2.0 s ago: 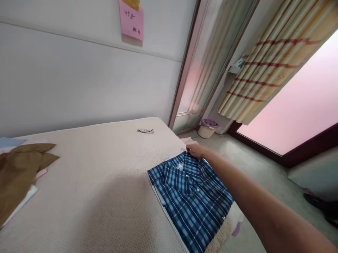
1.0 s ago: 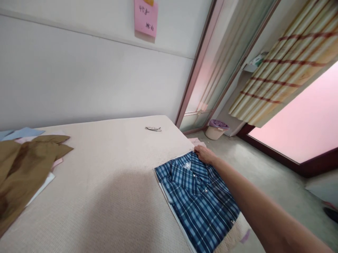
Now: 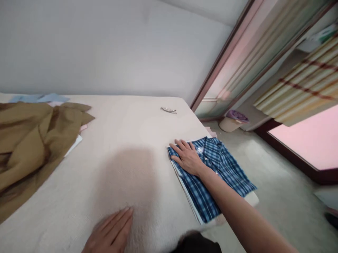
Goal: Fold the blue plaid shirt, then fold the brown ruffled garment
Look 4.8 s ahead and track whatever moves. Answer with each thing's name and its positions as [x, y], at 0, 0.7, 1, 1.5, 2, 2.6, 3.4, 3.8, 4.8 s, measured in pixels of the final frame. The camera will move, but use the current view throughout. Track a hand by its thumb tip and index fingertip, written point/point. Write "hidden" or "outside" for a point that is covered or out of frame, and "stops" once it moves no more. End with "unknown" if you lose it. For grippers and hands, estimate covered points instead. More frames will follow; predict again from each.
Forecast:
blue plaid shirt: [211, 176] [211, 176] [211, 176] [211, 175] [211, 183] [212, 186] [213, 187] [215, 188] [208, 178]
white striped shirt: hidden hidden hidden hidden [217, 148] [213, 148] [233, 149] [214, 149] hidden
right hand: [173, 157]/[172, 145] [179, 181]/[180, 162] [179, 181]/[181, 162] [186, 180]/[190, 158] [259, 194]/[243, 195] [216, 153]/[217, 146] [238, 166]/[232, 163] [225, 152]/[224, 155] [224, 147]/[223, 148]

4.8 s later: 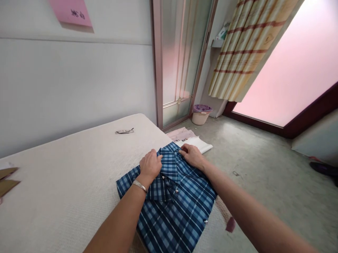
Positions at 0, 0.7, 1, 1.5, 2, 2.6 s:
left hand: [161, 155]/[156, 156] [173, 144]/[171, 147] [169, 143]/[167, 146] [173, 144]/[170, 139] [178, 157]/[173, 148] [156, 176]/[152, 162]
right hand: [181, 150]/[182, 151] [216, 181]/[227, 199] [218, 185]/[227, 200] [219, 182]/[225, 187] [182, 193]/[191, 172] [168, 167]/[172, 152]

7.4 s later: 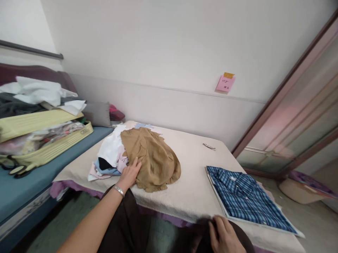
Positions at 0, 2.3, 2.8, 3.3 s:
brown ruffled blouse: [152, 158] [211, 200] [196, 161] [194, 134]
right hand: [207, 218]/[205, 213] outside/[337, 152] [266, 90]/[265, 95] [253, 146]/[248, 142]

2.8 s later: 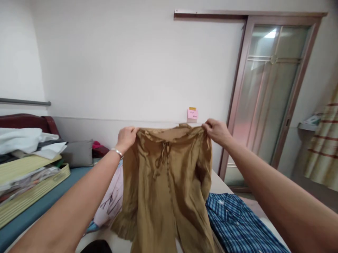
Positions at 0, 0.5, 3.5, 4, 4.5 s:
brown ruffled blouse: [170, 190] [166, 163] [170, 203] [166, 201] [165, 202]
left hand: [139, 129]/[136, 137] [136, 169]/[135, 171] [136, 193]/[136, 193] [139, 196]/[140, 194] [142, 214]/[142, 213]
right hand: [204, 126]/[206, 129] [211, 167]/[207, 165] unknown

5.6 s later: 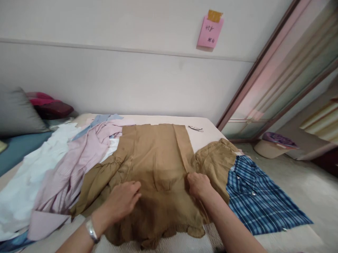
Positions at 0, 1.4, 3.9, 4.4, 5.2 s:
brown ruffled blouse: [157, 179] [162, 176] [170, 167] [159, 172] [167, 171]
left hand: [139, 196]/[138, 196] [144, 251]/[149, 226] unknown

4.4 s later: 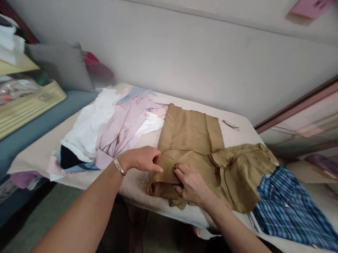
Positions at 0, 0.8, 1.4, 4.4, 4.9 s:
left hand: [161, 170]/[155, 165] [156, 196]/[162, 189] [161, 185]/[155, 185] unknown
right hand: [176, 184]/[174, 174] [208, 168]/[203, 167] [199, 179]/[196, 176] [159, 123]/[165, 118] [155, 137]/[163, 130]

